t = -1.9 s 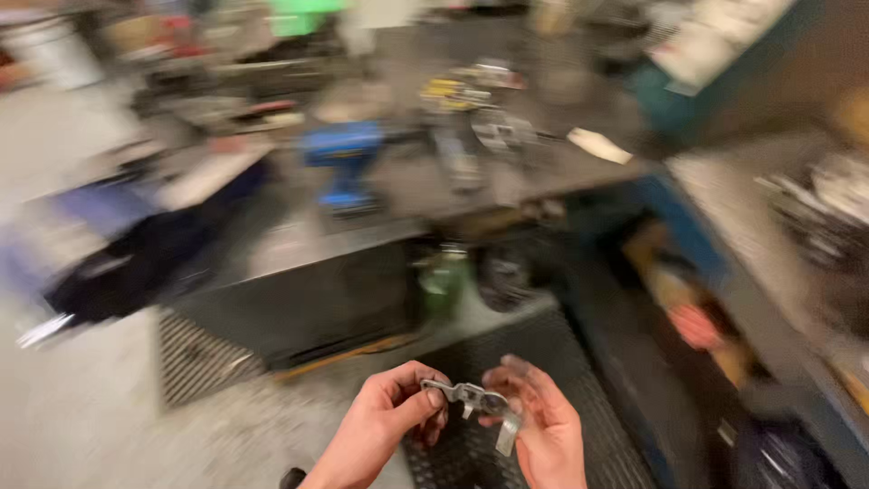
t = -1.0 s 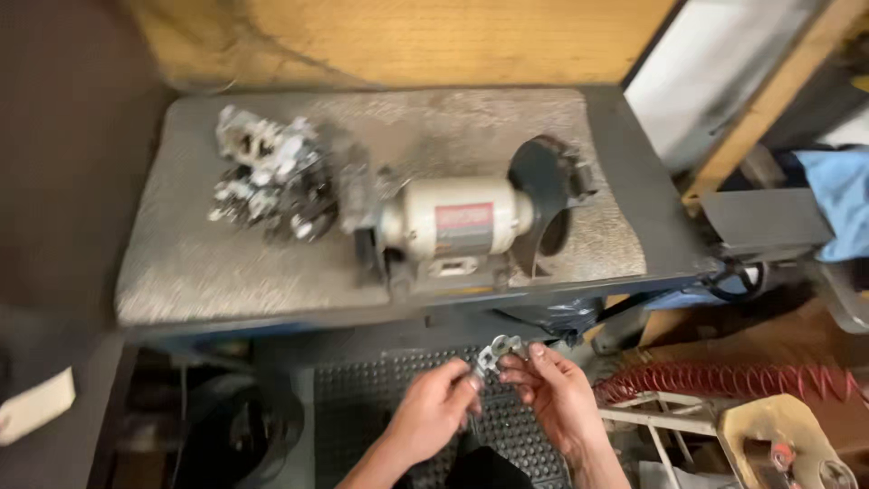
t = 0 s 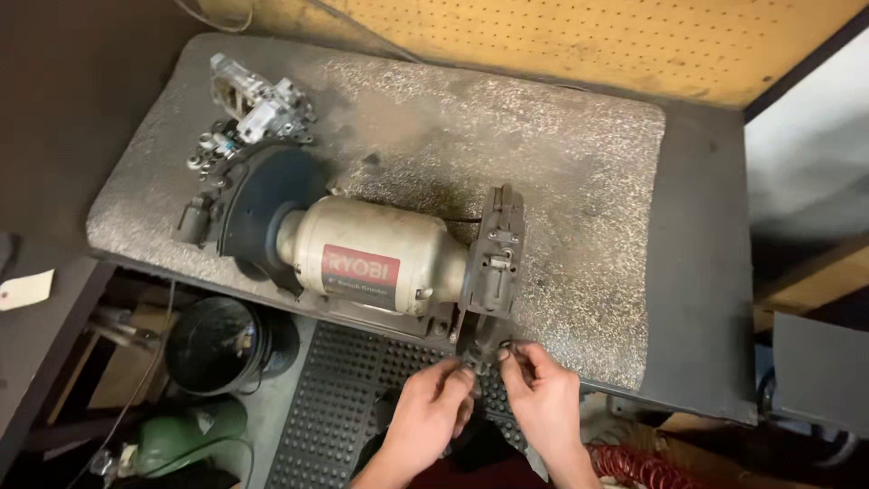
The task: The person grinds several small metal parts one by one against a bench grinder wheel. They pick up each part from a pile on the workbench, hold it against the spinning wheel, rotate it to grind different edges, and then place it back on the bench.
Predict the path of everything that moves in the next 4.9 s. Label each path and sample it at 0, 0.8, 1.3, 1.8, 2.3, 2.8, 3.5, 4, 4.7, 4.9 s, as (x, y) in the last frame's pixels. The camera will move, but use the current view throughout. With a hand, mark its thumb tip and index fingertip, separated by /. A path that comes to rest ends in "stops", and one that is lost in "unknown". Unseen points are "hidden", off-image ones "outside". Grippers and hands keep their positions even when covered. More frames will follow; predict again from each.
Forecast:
left hand: (469, 372)/(471, 398) (464, 338)/(474, 375) (456, 337)/(464, 376) (471, 350)/(478, 377) (474, 359)/(480, 377) (463, 351)/(467, 369) (463, 416)/(450, 432) (452, 380)/(452, 399) (465, 343)/(464, 367) (463, 337)/(462, 365)
right hand: (505, 358)/(501, 360) (498, 341)/(500, 352) (497, 341)/(497, 351) (499, 339)/(500, 358) (504, 337)/(508, 357) (499, 335)/(501, 354) (509, 371)/(512, 386) (514, 374)/(509, 366) (508, 351)/(504, 360) (508, 351)/(503, 358)

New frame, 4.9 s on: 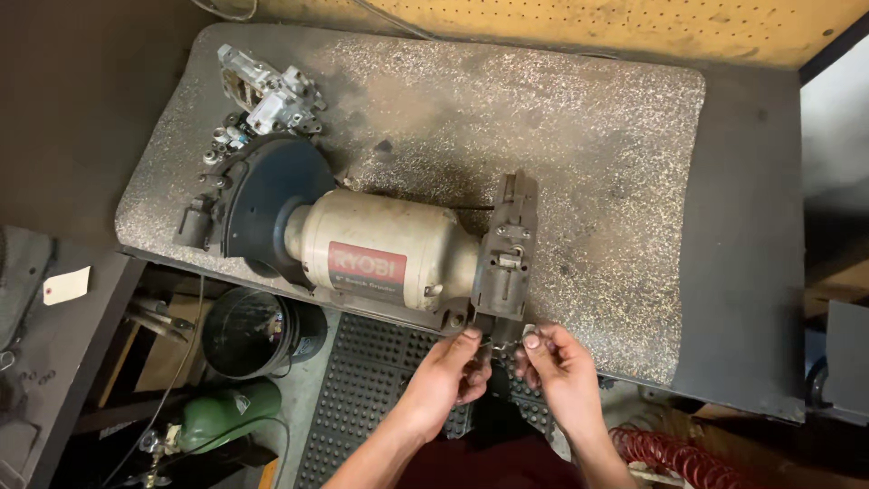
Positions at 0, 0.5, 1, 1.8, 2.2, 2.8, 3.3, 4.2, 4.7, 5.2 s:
flat metal lever bracket with holes: (501, 348) (491, 344) (484, 354) (494, 349) (485, 349) (474, 359) (475, 351) (482, 371) (494, 373) (500, 357)
left hand: (477, 328)/(476, 357) (457, 333)/(453, 353) (447, 346)/(446, 376) (464, 338)/(458, 359) (454, 334)/(448, 358) (441, 343)/(437, 365) (440, 333)/(435, 361) (446, 370)/(439, 393) (465, 382)/(470, 369) (476, 355)/(476, 361)
right hand: (526, 341)/(521, 348) (524, 350)/(527, 353) (517, 372)/(524, 367) (516, 358)/(513, 364) (506, 353)/(507, 360) (497, 366)/(495, 371) (497, 355)/(499, 366) (509, 389)/(511, 394) (501, 385)/(496, 381) (512, 366)/(510, 367)

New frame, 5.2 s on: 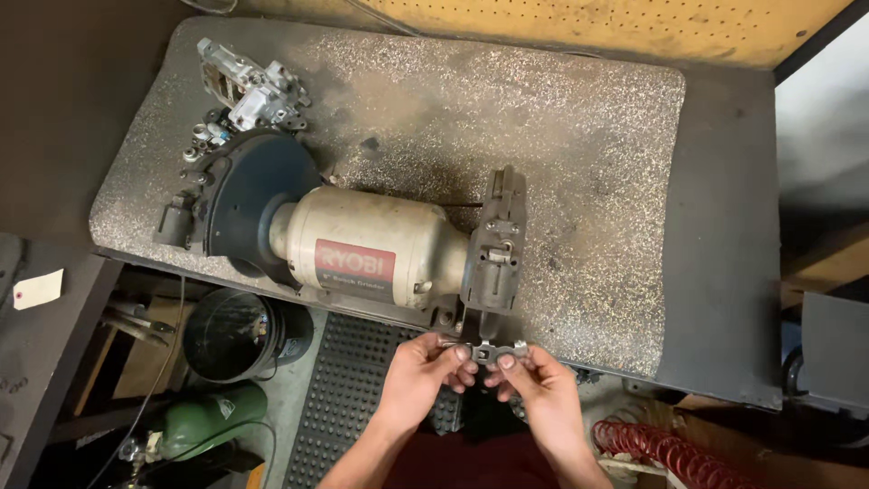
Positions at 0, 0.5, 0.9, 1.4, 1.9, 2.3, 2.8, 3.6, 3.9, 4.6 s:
flat metal lever bracket with holes: (489, 352) (496, 363) (501, 359) (502, 354) (466, 394) (291, 379) (140, 316) outside outside hidden
left hand: (465, 350)/(465, 356) (471, 370)/(474, 351) (458, 361)/(458, 341) (449, 357)/(457, 344) (435, 400)/(440, 375) (250, 384)/(254, 369) (112, 327)/(111, 307) outside outside outside
right hand: (500, 360)/(499, 362) (516, 376)/(512, 371) (523, 395)/(527, 339) (550, 395)/(526, 343) (508, 414)/(491, 372) (344, 367)/(329, 357) (179, 305)/(184, 287) (22, 329)/(19, 324) outside outside

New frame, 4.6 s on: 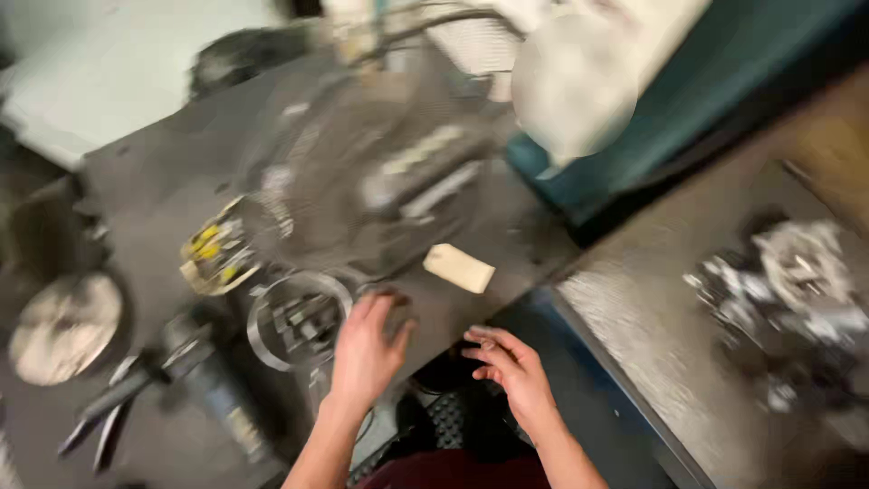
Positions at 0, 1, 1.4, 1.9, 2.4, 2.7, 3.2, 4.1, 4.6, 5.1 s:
small metal cylinder with blue end: hidden (742, 293) outside outside outside outside outside outside outside outside
left hand: (410, 322)/(406, 303) (709, 288)/(749, 284) (853, 404)/outside outside outside outside outside outside outside outside
right hand: (484, 343)/(471, 331) (774, 444)/(759, 426) (816, 461)/(828, 446) outside outside outside outside outside outside outside

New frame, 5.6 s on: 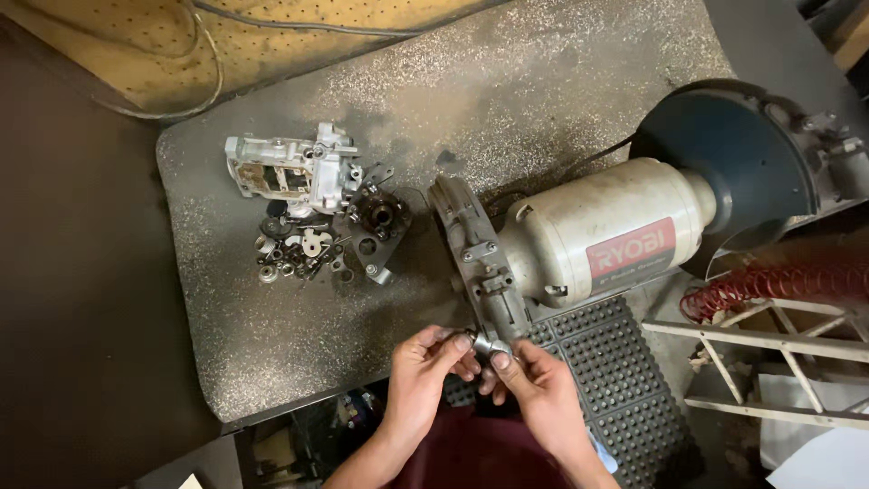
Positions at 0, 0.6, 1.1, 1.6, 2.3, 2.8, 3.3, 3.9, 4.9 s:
left hand: (466, 340)/(468, 346) (478, 341)/(467, 353) (475, 344)/(470, 353) (476, 341)/(469, 350) (477, 343)/(473, 351) (474, 341)/(471, 348) (472, 341)/(471, 345) (478, 344)/(476, 346) (483, 359)/(484, 344)
right hand: (495, 356)/(493, 374) (512, 341)/(502, 386) (498, 357)/(497, 370) (500, 349)/(499, 378) (503, 348)/(497, 379) (490, 357)/(491, 376) (497, 359)/(499, 385) (497, 364)/(504, 372) (498, 346)/(496, 387)

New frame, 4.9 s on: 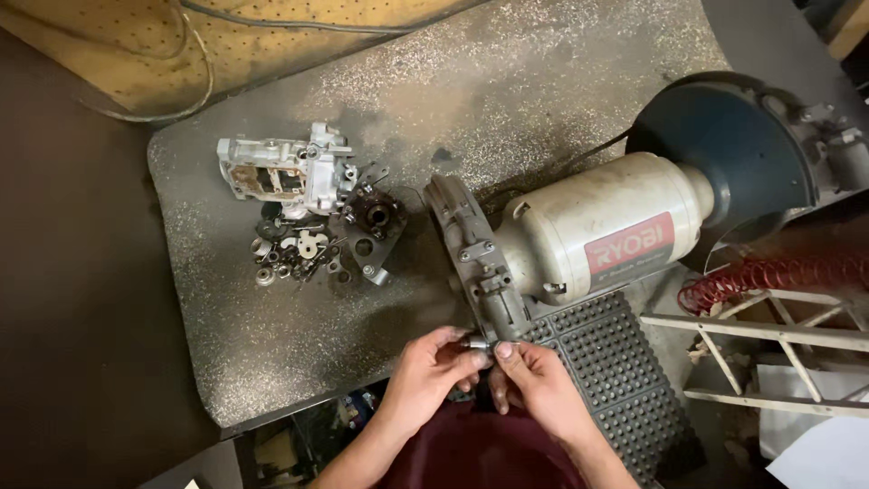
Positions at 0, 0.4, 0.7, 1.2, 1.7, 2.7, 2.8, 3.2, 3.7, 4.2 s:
left hand: (483, 359)/(484, 344) (475, 343)/(478, 357) (486, 362)/(486, 348) (483, 357)/(487, 347) (483, 346)/(480, 358) (490, 358)/(487, 355) (490, 359)/(485, 355) (485, 351)/(482, 363) (483, 344)/(481, 365) (488, 360)/(487, 347)
right hand: (498, 345)/(497, 387) (494, 359)/(496, 368) (504, 350)/(504, 369) (499, 351)/(501, 362) (498, 352)/(496, 358) (504, 350)/(501, 356) (504, 350)/(501, 355) (498, 353)/(499, 363) (496, 346)/(499, 361) (505, 355)/(505, 355)

